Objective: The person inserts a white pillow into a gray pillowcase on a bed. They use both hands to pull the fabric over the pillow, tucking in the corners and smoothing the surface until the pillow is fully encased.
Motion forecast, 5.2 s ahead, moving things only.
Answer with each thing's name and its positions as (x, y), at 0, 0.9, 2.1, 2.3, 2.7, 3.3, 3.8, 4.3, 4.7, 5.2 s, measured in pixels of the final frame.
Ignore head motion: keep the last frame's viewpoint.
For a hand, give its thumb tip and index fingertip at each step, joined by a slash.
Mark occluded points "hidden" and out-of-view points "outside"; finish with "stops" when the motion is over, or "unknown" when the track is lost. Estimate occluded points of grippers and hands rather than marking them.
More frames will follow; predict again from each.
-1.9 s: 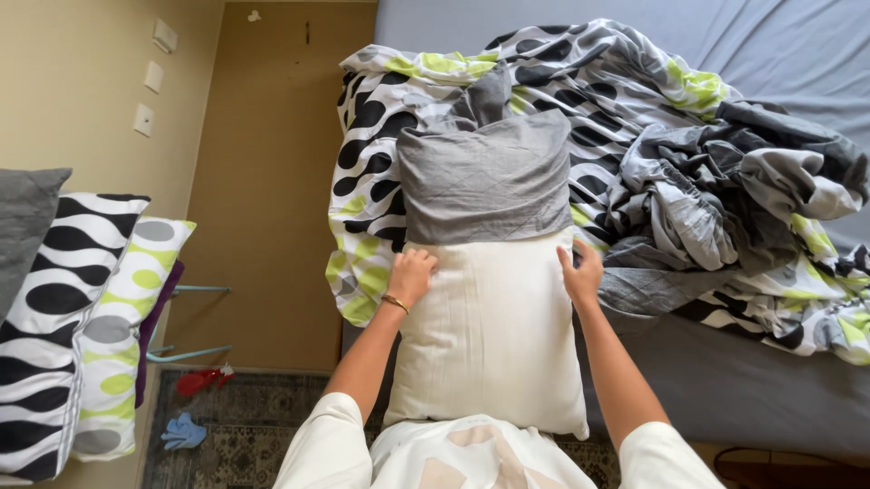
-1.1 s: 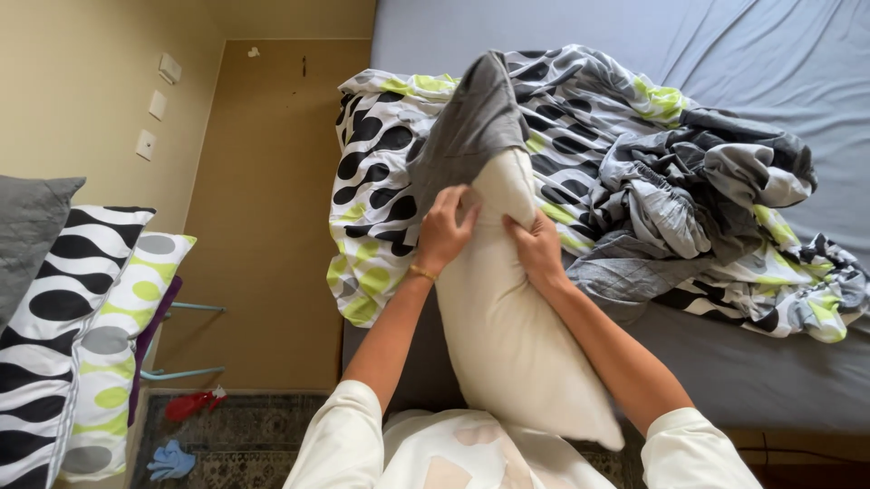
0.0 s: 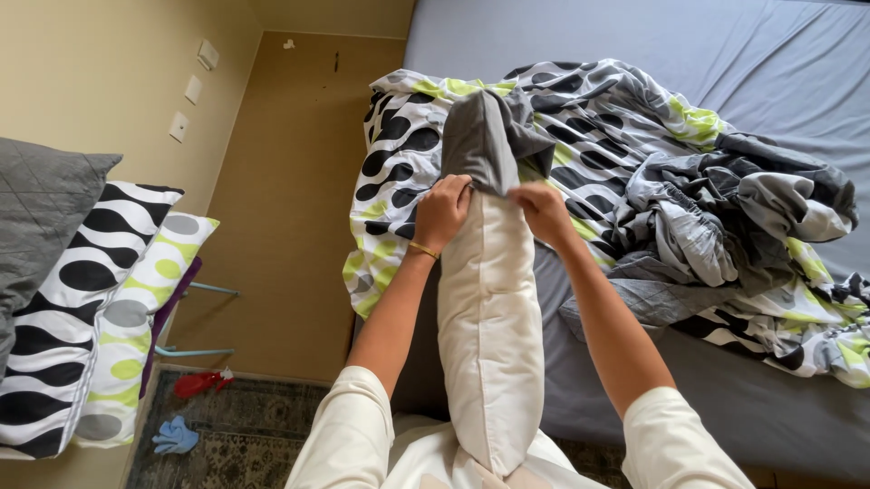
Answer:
white pillow: (489, 306) (480, 339) (487, 306) (485, 313) (491, 318) (494, 308) (490, 329) (489, 344) stops
gray pillowcase: (485, 141) (499, 189) (501, 164) (510, 182) (511, 185) (513, 177) (521, 199) (509, 199) (497, 202) (481, 207)
left hand: (468, 189)/(473, 180) (481, 237)/(485, 239) (425, 243)/(413, 236) (444, 285)/(435, 275) (443, 256)/(443, 247) (450, 224)/(454, 225) (429, 241)/(443, 238) (443, 285)/(453, 289) (438, 303)/(449, 301) (430, 289)/(438, 293)
right hand: (515, 198)/(507, 196) (522, 270)/(511, 273) (547, 248)/(541, 266) (517, 296)/(516, 304) (538, 284)/(545, 292) (564, 257)/(551, 247) (555, 283)/(545, 283) (563, 265)/(550, 263) (562, 272)/(550, 265) (553, 286)/(543, 284)

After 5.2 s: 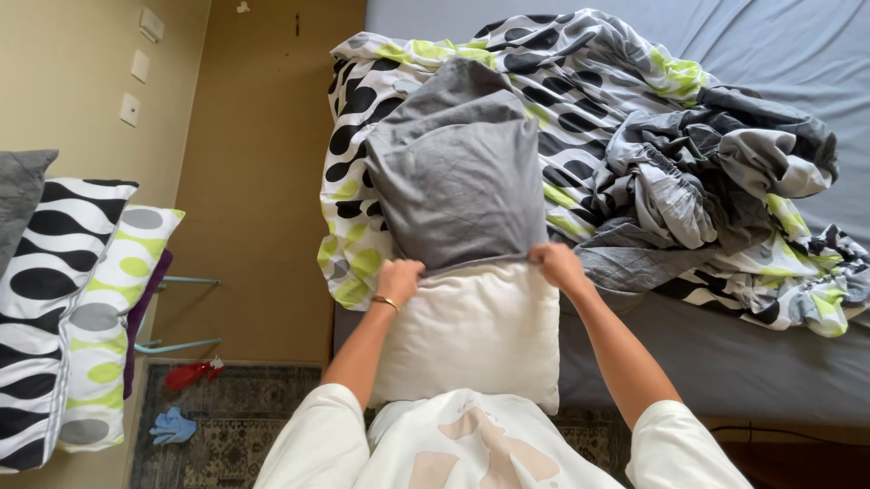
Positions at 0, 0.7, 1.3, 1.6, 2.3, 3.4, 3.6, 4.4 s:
white pillow: (470, 326) (475, 316) (496, 310) (476, 323) (462, 309) (457, 335) (457, 319) (473, 304)
gray pillowcase: (459, 183) (478, 180) (506, 116) (473, 145) (453, 142) (468, 168) (456, 148) (460, 159)
left hand: (412, 271)/(421, 274) (425, 267)/(424, 267) (463, 220)/(461, 202) (448, 211)/(441, 194) (440, 208)/(440, 208) (434, 238)/(436, 235) (430, 227)/(438, 222) (435, 265)/(434, 262)
right hand: (536, 261)/(527, 259) (538, 268)/(541, 281) (501, 237)/(509, 222) (458, 270)/(459, 259) (489, 199)/(485, 192) (491, 260)/(483, 256) (499, 226)/(488, 217) (481, 270)/(480, 269)

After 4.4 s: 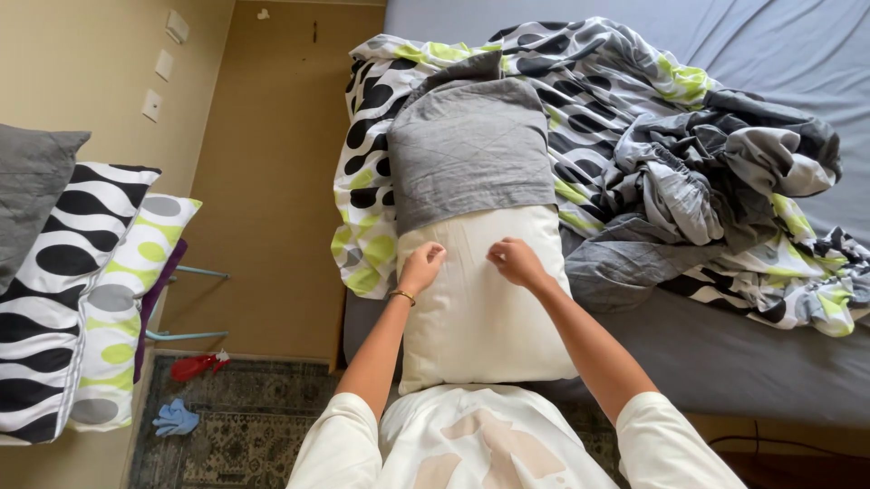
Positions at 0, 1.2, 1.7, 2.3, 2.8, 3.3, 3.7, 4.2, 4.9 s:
white pillow: (481, 292) (477, 292) (466, 291) (473, 315) (473, 315) (469, 316) (469, 316) (472, 309) (475, 312)
gray pillowcase: (472, 149) (473, 152) (475, 147) (474, 166) (466, 168) (472, 170) stops
left hand: (445, 254)/(444, 251) (418, 233)/(415, 210) (404, 209)/(416, 207) (420, 262)/(434, 264) (425, 259)/(436, 264) (402, 245)/(417, 247) (399, 246)/(416, 246) (423, 254)/(429, 244) (432, 249)/(446, 248)
right hand: (490, 258)/(489, 257) (534, 234)/(545, 221) (534, 235)/(524, 233) (544, 234)/(537, 230) (539, 254)/(532, 254) (532, 273)/(528, 272) (531, 272)/(527, 274) (525, 246)/(521, 238) (529, 258)/(521, 259)

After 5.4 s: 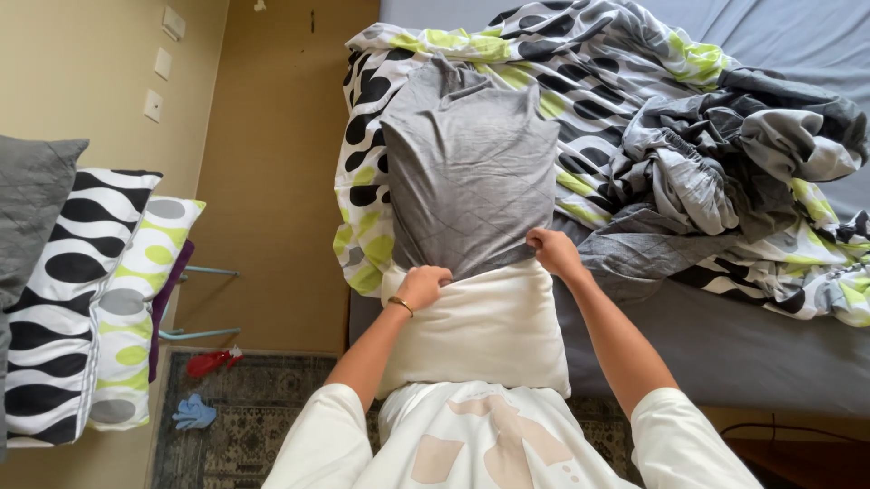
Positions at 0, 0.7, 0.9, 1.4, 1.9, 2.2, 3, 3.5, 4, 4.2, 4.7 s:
white pillow: (476, 323) (477, 324) (476, 321) (474, 320) (477, 317) (483, 320) (497, 315) (497, 308) (496, 317) (496, 318) (498, 333)
gray pillowcase: (470, 174) (471, 181) (469, 178) (466, 178) (468, 175) (466, 165) (497, 131) (497, 131) (492, 140) (488, 141) (485, 160)
left hand: (436, 282)/(452, 281) (443, 275)/(457, 277) (444, 267)/(447, 275) (434, 268)/(439, 276) (448, 262)/(452, 266) (490, 248)/(482, 217) (477, 241)/(472, 218) (475, 221)/(474, 215) (473, 219)/(476, 216) (481, 235)/(486, 234) (466, 271)/(486, 262)
right hand: (534, 244)/(525, 241) (536, 253)/(540, 265) (535, 248)/(555, 239) (522, 245)/(545, 239) (527, 243)/(534, 238) (522, 233)/(529, 220) (495, 217)/(501, 222) (512, 219)/(515, 200) (529, 232)/(520, 231) (535, 221)/(524, 218) (525, 242)/(517, 243)

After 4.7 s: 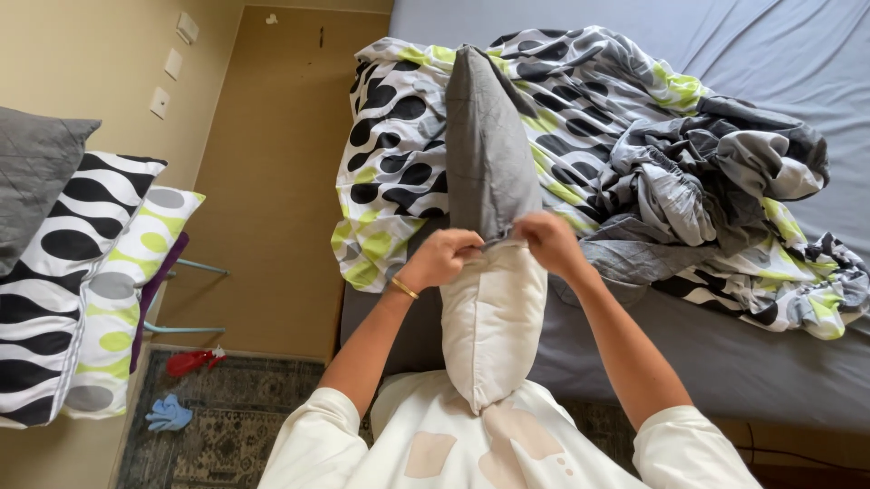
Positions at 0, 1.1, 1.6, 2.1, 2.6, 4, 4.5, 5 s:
white pillow: (492, 318) (488, 301) (472, 305) (480, 300) (480, 310) (485, 323) stops
gray pillowcase: (489, 149) (486, 138) (471, 159) (477, 162) (480, 168) (482, 181) stops
left hand: (464, 255)/(484, 248) (452, 231)/(454, 221) (396, 267)/(393, 271) (422, 249)/(426, 237) (420, 255)/(430, 258) (408, 276)/(420, 274) (419, 293)/(430, 290) (444, 281)/(437, 279)
right hand: (522, 231)/(515, 232) (553, 212)/(544, 198) (472, 246)/(473, 250) (531, 226)/(525, 223) (533, 249)/(524, 247) (529, 277)/(520, 275) (527, 269)/(524, 269) (547, 245)/(569, 245)

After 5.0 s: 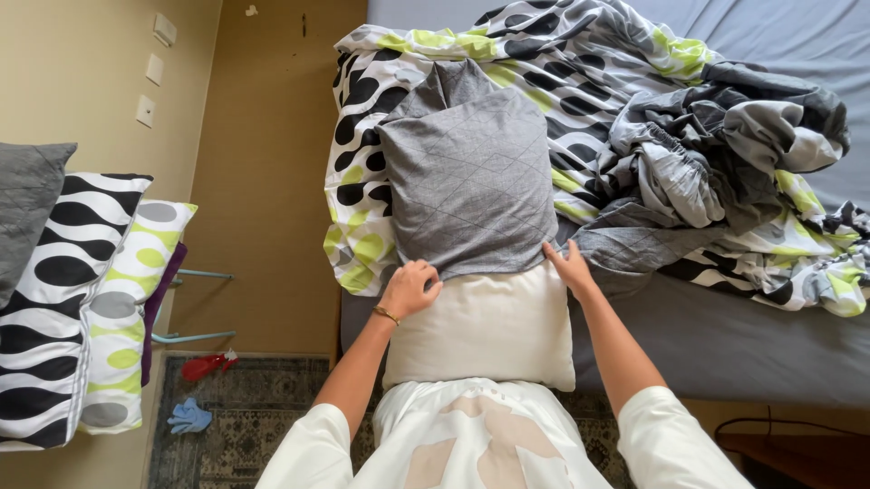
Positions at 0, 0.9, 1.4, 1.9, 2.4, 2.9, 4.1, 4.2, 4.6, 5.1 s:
white pillow: (481, 323) (487, 310) (476, 286) (482, 288) (453, 320) (444, 330) (493, 325) (503, 321) (488, 316) (491, 308)
gray pillowcase: (470, 179) (504, 110) (505, 114) (508, 116) (472, 148) (463, 153) (478, 147) (483, 159) (486, 175) (485, 165)
left hand: (439, 286)/(432, 285) (450, 217)/(446, 190) (459, 198)/(463, 187) (460, 202)/(465, 200) (420, 232)/(432, 230) (406, 255)/(426, 250) (414, 254)/(414, 234) (398, 266)/(398, 260) (430, 283)/(426, 262) (420, 255)/(427, 251)
right hand: (543, 242)/(567, 239) (468, 210)/(486, 210) (516, 211)/(531, 183) (531, 200)/(528, 192) (492, 263)/(482, 264) (484, 269)/(473, 271) (411, 225)/(403, 235) (400, 259)/(400, 266) (510, 260)/(507, 248) (525, 241)/(520, 239)

